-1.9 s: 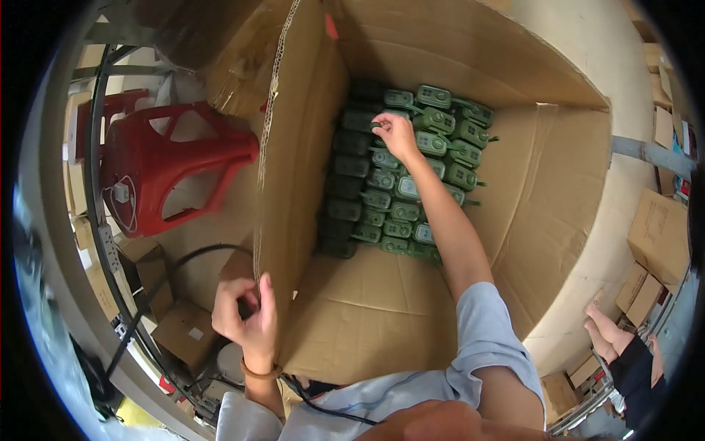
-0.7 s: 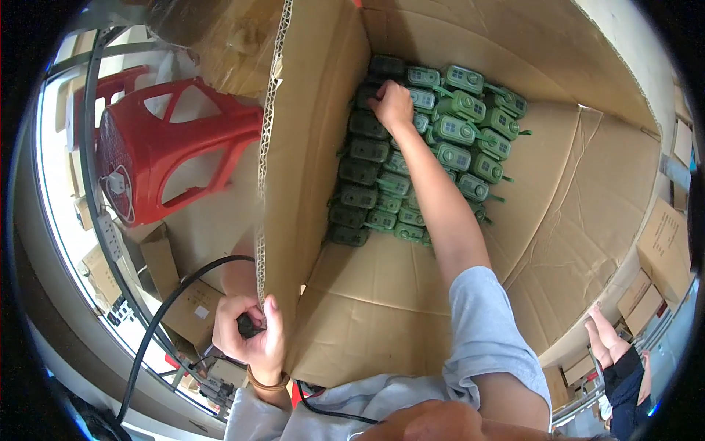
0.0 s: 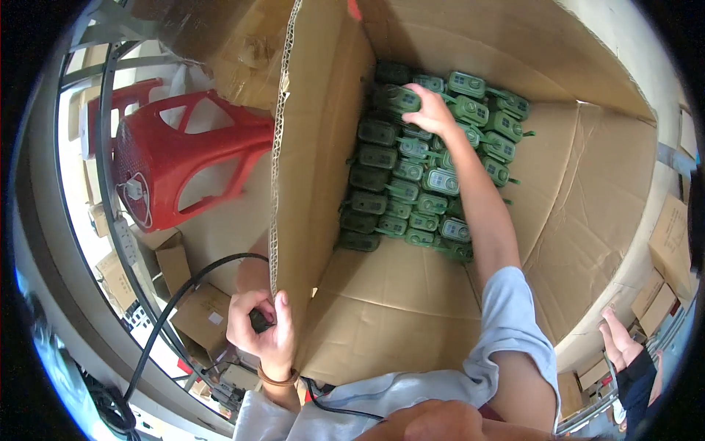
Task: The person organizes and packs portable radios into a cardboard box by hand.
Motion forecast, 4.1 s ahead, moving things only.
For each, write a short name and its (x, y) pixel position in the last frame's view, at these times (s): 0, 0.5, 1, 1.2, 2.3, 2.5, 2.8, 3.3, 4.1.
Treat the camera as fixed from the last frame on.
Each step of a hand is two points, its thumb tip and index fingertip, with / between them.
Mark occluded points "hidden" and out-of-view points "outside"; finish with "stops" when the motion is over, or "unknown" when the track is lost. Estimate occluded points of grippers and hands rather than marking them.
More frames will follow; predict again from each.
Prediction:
green portable radio: (397, 99) (446, 267) outside outside (438, 207) (447, 210) stops
round green knob: hidden (410, 201) (426, 425) (443, 439) hidden hidden hidden hidden hidden
round green knob: hidden hidden hidden hidden hidden hidden hidden (285, 342) (400, 132)
left hand: (278, 289)/(267, 300) (399, 339)/(373, 289) outside outside (290, 286)/(284, 278) (287, 288)/(282, 277) (280, 302)/(280, 293) (220, 288)/(274, 317) (332, 283)/(323, 274)
right hand: (408, 118)/(406, 87) (470, 264)/(446, 197) outside/(472, 366) outside/(492, 375) (444, 212)/(446, 192) (450, 213)/(456, 195) (461, 203)/(471, 195) (307, 347)/(284, 351) (398, 133)/(400, 126)

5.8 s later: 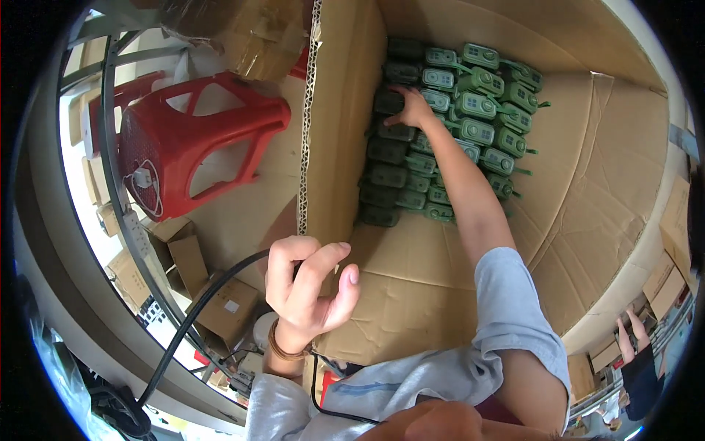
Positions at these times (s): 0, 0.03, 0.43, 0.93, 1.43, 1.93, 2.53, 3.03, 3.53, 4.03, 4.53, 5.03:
green portable radio: (389, 103) (389, 102) (407, 92) (422, 138) (435, 197) (451, 195) (457, 198) stops
round green knob: hidden hidden hidden hidden hidden hidden hidden hidden (423, 134) (398, 126) (391, 129) hidden
left hand: (352, 263)/(341, 246) (352, 263)/(341, 246) (351, 255)/(344, 244) (349, 241)/(346, 234) (350, 230)/(346, 226) (347, 231)/(345, 226) (363, 256)/(358, 224) (398, 318)/(345, 275) (392, 306)/(342, 209) (381, 316)/(325, 225) (381, 307)/(329, 223) (375, 290)/(329, 219)
right hand: (387, 125)/(391, 88) (388, 125)/(392, 88) (408, 106)/(414, 83) (439, 139)/(434, 123) (435, 210)/(444, 184) (461, 210)/(468, 187) (469, 202)/(478, 182) (369, 267)/(357, 253) (422, 141)/(425, 132) (396, 134)/(396, 123) (392, 135)/(391, 126) (389, 131)/(394, 126)

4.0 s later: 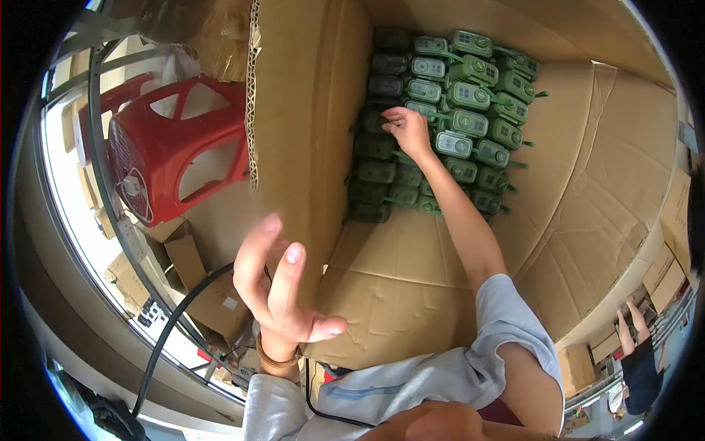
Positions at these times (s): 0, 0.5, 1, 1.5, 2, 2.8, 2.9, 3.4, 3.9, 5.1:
green portable radio: (377, 121) (377, 121) (377, 121) (375, 121) (382, 114) outside outside (506, 421) (442, 233) (447, 217)
round green knob: (387, 119) (380, 122) hidden hidden hidden (445, 321) (463, 344) (480, 333) hidden hidden
left hand: (355, 333)/(291, 244) (354, 325)/(294, 242) (348, 307)/(294, 238) (344, 281)/(304, 234) (336, 265)/(306, 229) (432, 382)/(455, 346) (443, 395)/(469, 367) (466, 361)/(522, 329) (417, 232)/(429, 204) (447, 207)/(421, 167)
right hand: (385, 127)/(385, 115) (380, 128)/(379, 119) (377, 124)/(383, 118) (373, 139)/(381, 99) (379, 126)/(387, 99) (456, 346)/(448, 281) (465, 366)/(464, 308) (481, 343)/(496, 305) (515, 347)/(558, 337) (509, 333)/(545, 314)

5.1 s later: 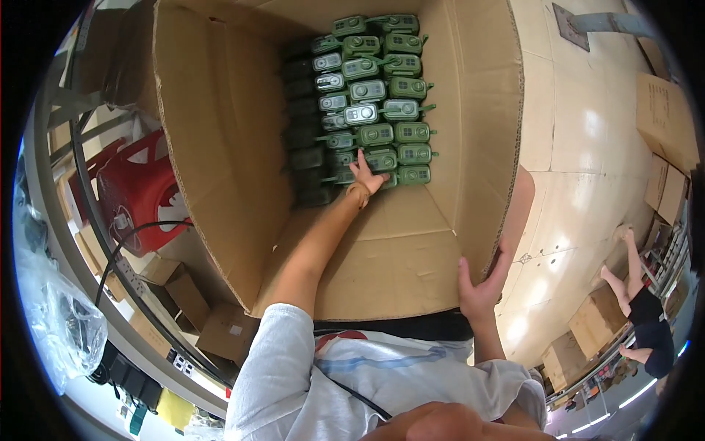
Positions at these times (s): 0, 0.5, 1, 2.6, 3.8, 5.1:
clear plastic bag of knobs: (57, 309) (57, 309) (57, 309) hidden (403, 138) (410, 128)
left hand: (388, 176)/(355, 149) (374, 166)/(355, 141) (333, 146)/(321, 123) unknown

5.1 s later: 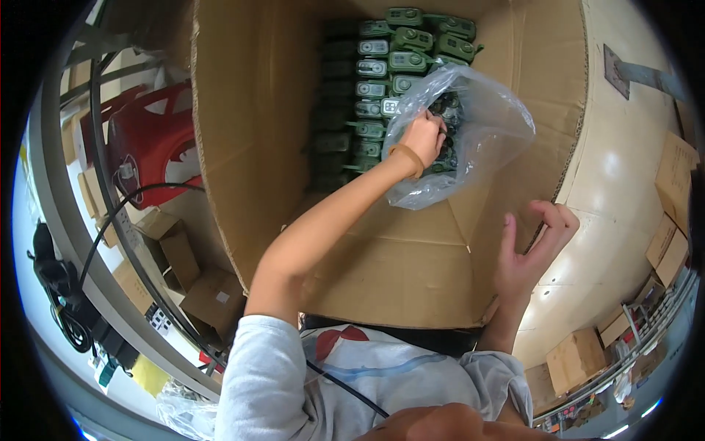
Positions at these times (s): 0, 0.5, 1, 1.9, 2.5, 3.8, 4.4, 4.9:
round green knob: hidden (345, 130) (362, 84) (384, 33) (384, 32) (379, 26) stops
left hand: (440, 137)/(441, 131) (348, 128)/(352, 131) (341, 81)/(346, 75) (386, 33)/(383, 32) (384, 33)/(378, 35) (443, 150)/(445, 142) (358, 50)/(357, 47) (368, 50)/(365, 49)
right hand: (516, 219)/(538, 204) (519, 213)/(542, 193) (521, 225)/(549, 205) (509, 265)/(538, 254) (502, 302)/(565, 318) (511, 243)/(567, 249) (514, 252)/(572, 256) (518, 252)/(577, 261)

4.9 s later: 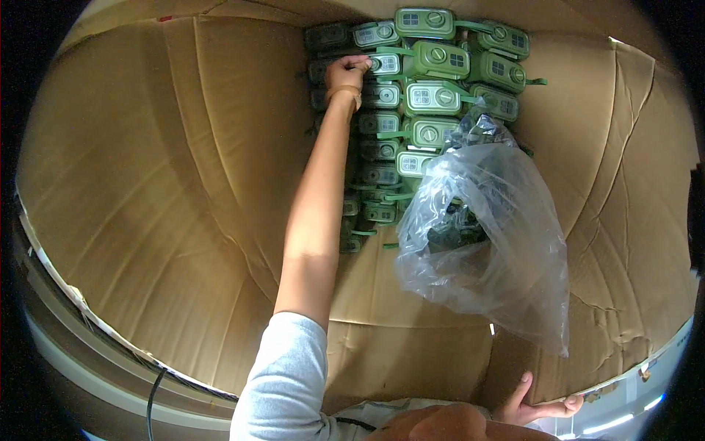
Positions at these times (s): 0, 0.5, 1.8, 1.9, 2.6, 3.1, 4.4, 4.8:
left hand: (370, 63)/(367, 60) (371, 63)/(363, 64) (464, 213)/(467, 206) (463, 212)/(465, 206) (375, 95)/(373, 87) (383, 92)/(377, 90) (390, 100)/(384, 92) (388, 101)/(386, 91)

